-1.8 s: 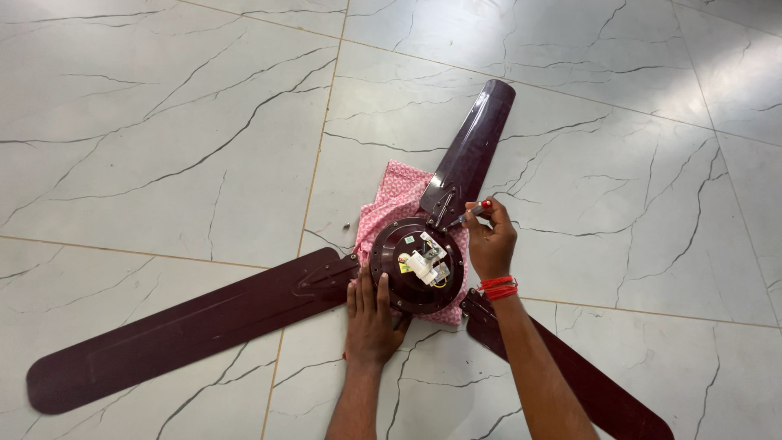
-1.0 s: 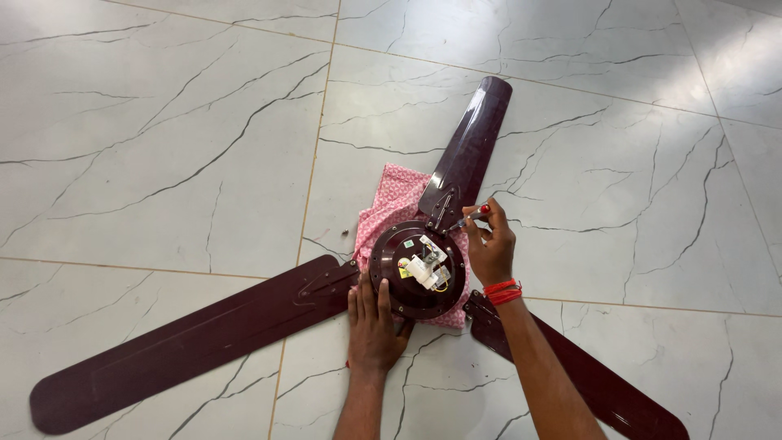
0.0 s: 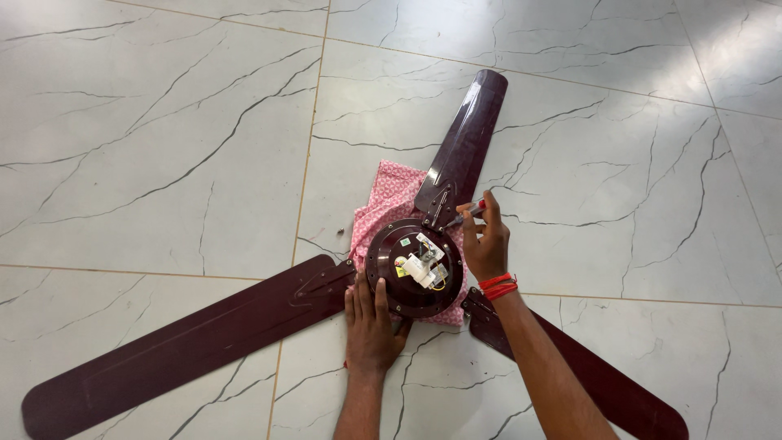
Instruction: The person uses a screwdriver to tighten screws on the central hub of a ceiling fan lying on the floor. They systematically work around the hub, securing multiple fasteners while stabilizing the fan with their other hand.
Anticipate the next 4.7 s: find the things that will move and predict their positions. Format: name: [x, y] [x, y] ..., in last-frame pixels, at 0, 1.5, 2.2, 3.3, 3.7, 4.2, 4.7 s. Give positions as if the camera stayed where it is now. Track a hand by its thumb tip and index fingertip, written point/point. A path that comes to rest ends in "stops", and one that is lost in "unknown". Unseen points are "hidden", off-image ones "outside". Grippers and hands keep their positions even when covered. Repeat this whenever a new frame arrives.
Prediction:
red-capped tester screwdriver: [468, 213] [466, 212] [467, 220] [470, 215] [467, 206] [460, 203] [452, 205]
right hand: [466, 214]/[481, 189] [458, 207]/[472, 188] [454, 217]/[462, 209] [466, 215]/[476, 201] [471, 204]/[483, 183] [455, 202]/[464, 183] [438, 203]/[454, 192]

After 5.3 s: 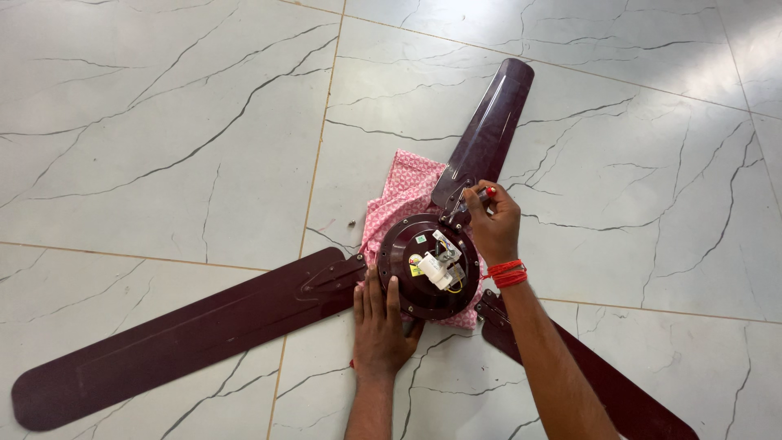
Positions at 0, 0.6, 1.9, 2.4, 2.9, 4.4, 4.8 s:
red-capped tester screwdriver: [475, 199] [475, 200] [475, 195] [475, 197] [477, 201] [491, 220] [503, 214]
right hand: [465, 193]/[473, 186] [476, 198]/[485, 178] [474, 196]/[487, 174] [464, 195]/[477, 183] [475, 203]/[494, 172] [477, 210]/[483, 216] [488, 202]/[498, 210]

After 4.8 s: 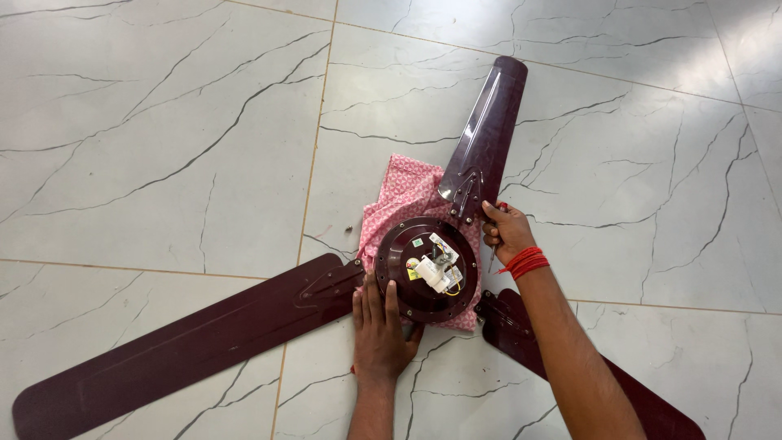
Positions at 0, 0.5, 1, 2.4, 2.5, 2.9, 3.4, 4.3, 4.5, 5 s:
red-capped tester screwdriver: [501, 215] [504, 223] [524, 310] [460, 336] [455, 337] [452, 338] [448, 335] [436, 341] stops
left hand: [423, 323]/[390, 281] [423, 322]/[390, 282] [421, 320]/[388, 277] [403, 323]/[364, 263] [401, 322]/[365, 263] [400, 321]/[368, 261] [373, 350]/[358, 280] [367, 324]/[366, 266] [359, 327]/[372, 271] [350, 327]/[380, 276]
right hand: [486, 203]/[496, 211] [490, 212]/[489, 213] [540, 285]/[522, 294] [425, 330]/[448, 319] [420, 336]/[445, 324] [419, 334]/[443, 326] [423, 320]/[449, 319] [419, 326]/[437, 325] stops

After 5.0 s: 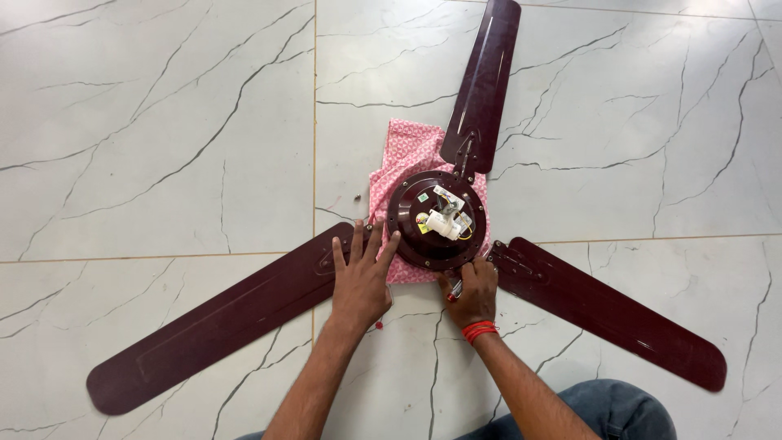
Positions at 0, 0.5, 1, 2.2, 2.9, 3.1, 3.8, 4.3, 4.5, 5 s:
red-capped tester screwdriver: [457, 288] [455, 287] [457, 283] [458, 266] [459, 249] [453, 246] [450, 247] [452, 246] [444, 251] [443, 251]
left hand: [373, 284]/[396, 233] [378, 285]/[390, 235] [424, 284]/[409, 246] stops
right hand: [438, 274]/[457, 272] [436, 273]/[456, 269] [436, 273]/[454, 274] [439, 269]/[447, 259] [438, 254]/[449, 249] [432, 251]/[445, 249] [443, 248]/[455, 252] [450, 248]/[471, 255] [441, 256]/[455, 255] [446, 263]/[452, 257]

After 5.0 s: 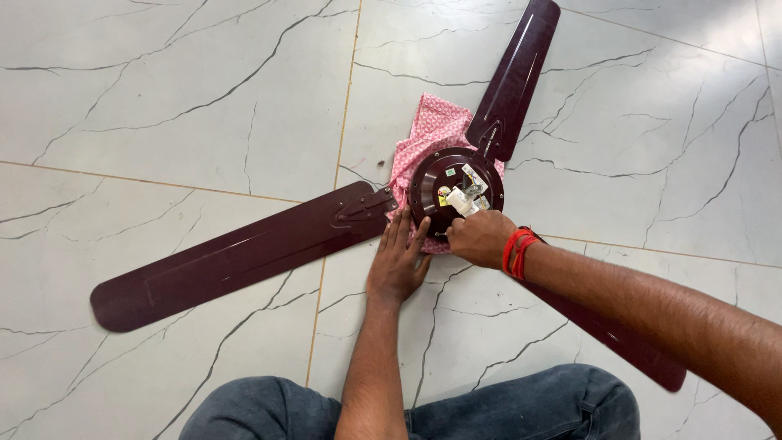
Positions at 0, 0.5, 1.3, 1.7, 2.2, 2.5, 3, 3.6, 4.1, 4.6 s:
red-capped tester screwdriver: [458, 229] [478, 239] [485, 238] [482, 243] [494, 253] [494, 224] [491, 214] [493, 217] [489, 218] [473, 232]
fan shaft assembly with white capacitor: [464, 197] [464, 197] [464, 197] [464, 197] [464, 197] [464, 197] [458, 196] [457, 198] [452, 198] [447, 198]
left hand: [431, 256]/[427, 216] [434, 256]/[431, 214] [407, 246]/[399, 194] [401, 236]/[376, 179] [450, 251]/[442, 184] [460, 244]/[445, 186] [451, 240]/[447, 193] [450, 248]/[445, 195] [452, 250]/[464, 207] [448, 252]/[454, 213]
right hand: [460, 240]/[466, 236] [475, 242]/[479, 235] [480, 243]/[485, 243] [475, 250]/[480, 250] [484, 249]/[479, 249] [495, 224]/[489, 206] [496, 221]/[501, 223] [495, 221]/[499, 221] [491, 222]/[494, 222] [483, 232]/[472, 246]

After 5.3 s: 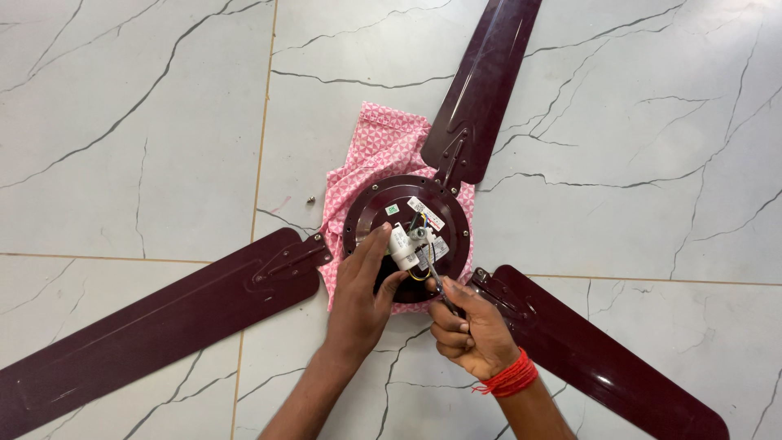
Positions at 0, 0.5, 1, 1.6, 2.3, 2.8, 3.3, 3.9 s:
red-capped tester screwdriver: [440, 285] [440, 274] [444, 272] [452, 285] [445, 274] [451, 271] [465, 275] [471, 265]
left hand: [402, 274]/[386, 226] [407, 278]/[391, 228] [409, 277]/[392, 228] [417, 282]/[396, 234] [413, 280]/[396, 224] [420, 284]/[395, 225] [415, 279]/[396, 226] [422, 287]/[404, 231]
right hand: [453, 280]/[435, 289] [446, 282]/[427, 282] [444, 284]/[439, 272] [463, 279]/[447, 285] [449, 281]/[432, 272] [450, 279]/[455, 264] [460, 282]/[468, 278] [473, 274]/[475, 269]

